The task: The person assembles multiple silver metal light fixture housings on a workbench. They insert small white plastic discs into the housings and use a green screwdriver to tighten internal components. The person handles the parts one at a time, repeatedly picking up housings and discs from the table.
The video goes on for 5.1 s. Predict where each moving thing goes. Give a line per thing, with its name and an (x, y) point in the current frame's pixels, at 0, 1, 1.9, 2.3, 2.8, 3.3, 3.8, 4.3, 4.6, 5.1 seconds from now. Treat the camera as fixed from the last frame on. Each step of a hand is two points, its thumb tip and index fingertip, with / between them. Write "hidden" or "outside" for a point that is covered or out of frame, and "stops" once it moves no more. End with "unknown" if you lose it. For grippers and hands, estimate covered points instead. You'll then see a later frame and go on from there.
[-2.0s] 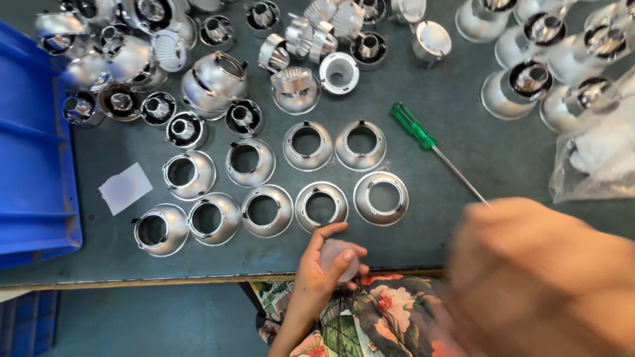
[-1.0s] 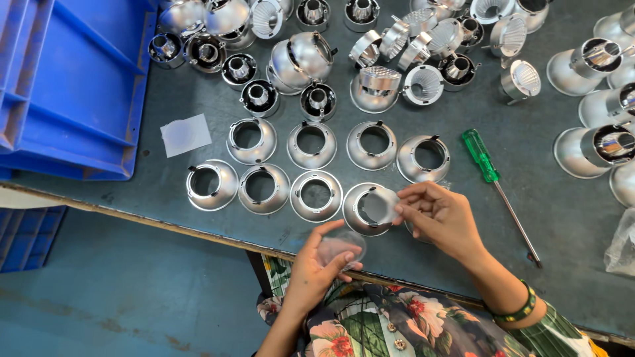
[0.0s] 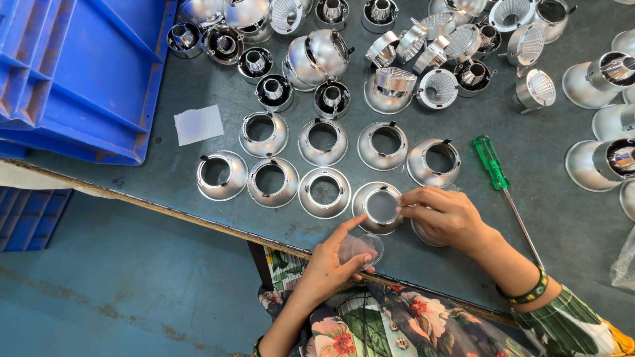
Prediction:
stack of translucent plastic discs: (360, 251) (357, 251) (354, 246) (346, 250) (344, 242) (335, 238) (336, 239) (332, 245) (329, 249) (339, 247)
translucent plastic disc: hidden hidden hidden (377, 225) (329, 188) stops
translucent plastic disc: hidden hidden hidden hidden hidden hidden hidden hidden (362, 239) (443, 156)
left hand: (369, 257)/(364, 216) (365, 259)/(361, 217) (358, 255)/(357, 225) (353, 252)/(352, 227) (350, 249)/(344, 220) (340, 245)/(332, 211) (340, 245)/(333, 211) (337, 247)/(332, 227) (342, 251)/(337, 232) (352, 245)/(347, 230)
right hand: (411, 212)/(402, 209) (415, 219)/(395, 205) (393, 224)/(384, 208) (386, 219)/(378, 206) (338, 178)/(334, 166) (335, 183)/(329, 169) (341, 206)/(334, 178) (334, 207)/(332, 185) (364, 230)/(358, 218) (457, 154)/(459, 148)

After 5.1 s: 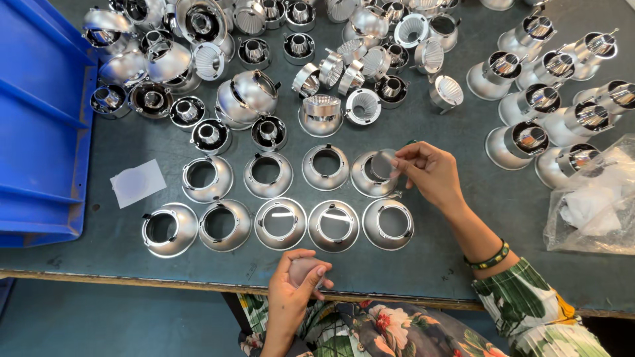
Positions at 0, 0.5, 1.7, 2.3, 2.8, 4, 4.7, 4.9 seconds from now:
stack of translucent plastic discs: (308, 273) (308, 275) (305, 274) (312, 275) (318, 275) (321, 264) stops
translucent plastic disc: (385, 165) (380, 167) (375, 169) (371, 170) (379, 167) stops
left hand: (320, 268)/(313, 253) (322, 270)/(315, 256) (318, 271)/(311, 256) (337, 243)/(332, 232) (324, 263)/(322, 249) (328, 261)/(326, 242) stops
right hand: (396, 160)/(397, 154) (396, 174)/(394, 162) (387, 187)/(390, 169) (386, 191)/(384, 170) (358, 273)/(350, 263) (337, 150)/(340, 144) (336, 152)/(335, 143) (338, 151)/(334, 144)

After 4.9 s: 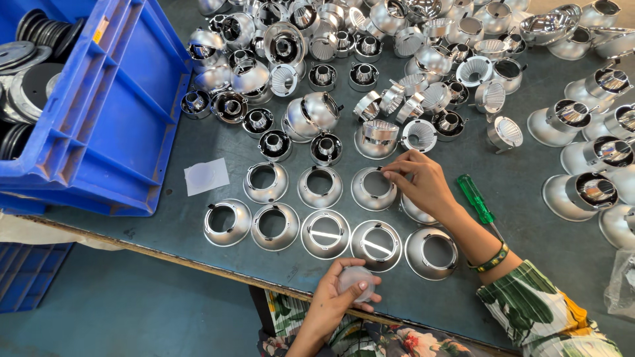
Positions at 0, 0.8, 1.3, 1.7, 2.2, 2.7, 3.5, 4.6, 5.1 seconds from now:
stack of translucent plastic discs: (355, 284) (355, 284) (345, 283) (338, 281) (329, 280) (340, 274) (341, 271) (346, 267) (322, 268)
translucent plastic disc: hidden hidden hidden hidden (381, 212) (343, 170) (326, 178) (325, 179) (320, 182)
left hand: (363, 281)/(363, 263) (363, 284)/(363, 264) (357, 264)/(356, 242) (351, 268)/(347, 251) (335, 270)/(335, 260) (350, 269)/(350, 258) (351, 265)/(350, 254) (354, 262)/(353, 251) (330, 262)/(330, 249)
right hand: (387, 174)/(384, 167) (402, 195)/(385, 187) (377, 198)/(362, 188) (366, 283)/(355, 266) (398, 211)/(387, 193) (352, 164)/(346, 155) (327, 164)/(323, 159) (358, 183)/(337, 178) (336, 252)/(323, 235)

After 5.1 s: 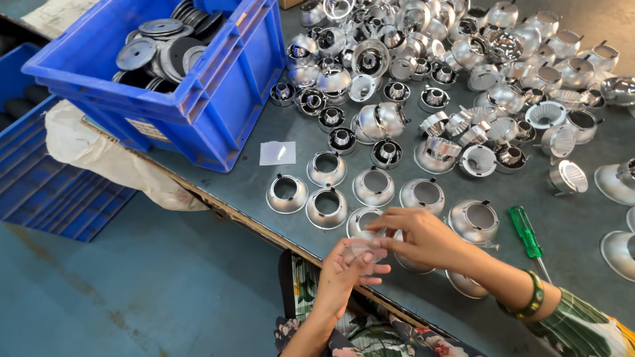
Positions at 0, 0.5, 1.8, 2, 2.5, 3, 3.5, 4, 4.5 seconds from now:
stack of translucent plastic discs: (359, 258) (341, 253) hidden hidden hidden hidden hidden hidden hidden
translucent plastic disc: (365, 248) (354, 234) (330, 204) stops
translucent plastic disc: hidden hidden hidden hidden hidden (316, 234) (321, 213) (307, 184) (292, 189)
left hand: (370, 253)/(369, 244) (356, 246)/(353, 245) (332, 229)/(317, 206) (331, 230)/(315, 207) (330, 231)/(314, 208) (313, 233)/(309, 220) (320, 222)/(323, 221) (308, 205)/(263, 170) (314, 204)/(270, 169)
right hand: (379, 244)/(369, 226) (388, 249)/(366, 244) (362, 212)/(343, 206) (363, 215)/(342, 207) (360, 216)/(341, 210) (338, 230)/(331, 217) (343, 225)/(336, 215) (325, 179)/(321, 170) (301, 177)/(298, 172)

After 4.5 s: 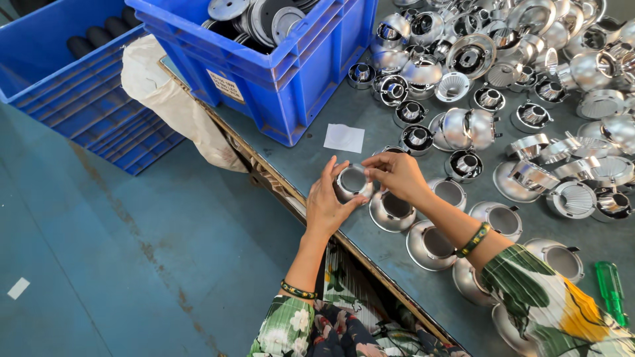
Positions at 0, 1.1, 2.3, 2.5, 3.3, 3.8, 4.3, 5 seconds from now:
translucent plastic disc: (341, 136) (341, 136) (341, 136) (341, 136) (336, 136) (349, 138) (348, 134) (387, 155)
left hand: (369, 200)/(334, 153) (368, 200)/(335, 156) (350, 138)/(341, 115) (350, 136)/(349, 109) (349, 136)/(344, 104) (357, 159)/(362, 121) (360, 128)/(359, 102) (385, 172)/(395, 147)
right hand: (362, 168)/(359, 162) (380, 180)/(365, 174) (511, 241)/(504, 220) (584, 303)/(582, 284) (595, 320)/(583, 305) (573, 299)/(562, 290) (568, 282)/(558, 274) (579, 314)/(568, 302)

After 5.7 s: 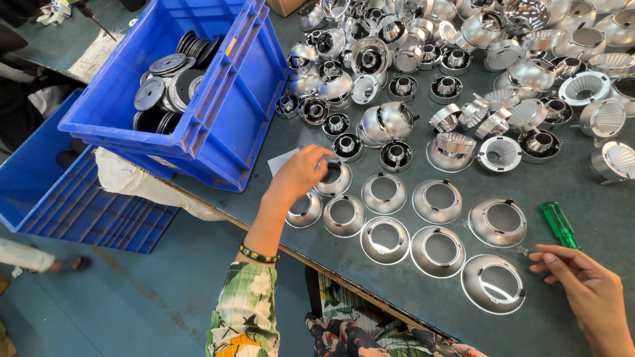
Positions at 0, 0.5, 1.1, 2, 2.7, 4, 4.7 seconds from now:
left hand: (323, 165)/(329, 155) (323, 166)/(327, 163) (320, 176)/(326, 173) (318, 167)/(316, 154) (346, 198)/(337, 174) (339, 168)/(338, 157) (353, 140)/(346, 119)
right hand: (551, 256)/(541, 246) (551, 256)/(541, 246) (549, 257)/(539, 248) (546, 257)/(536, 248) (544, 259)/(534, 250) (513, 225)/(492, 201) (548, 254)/(538, 252)

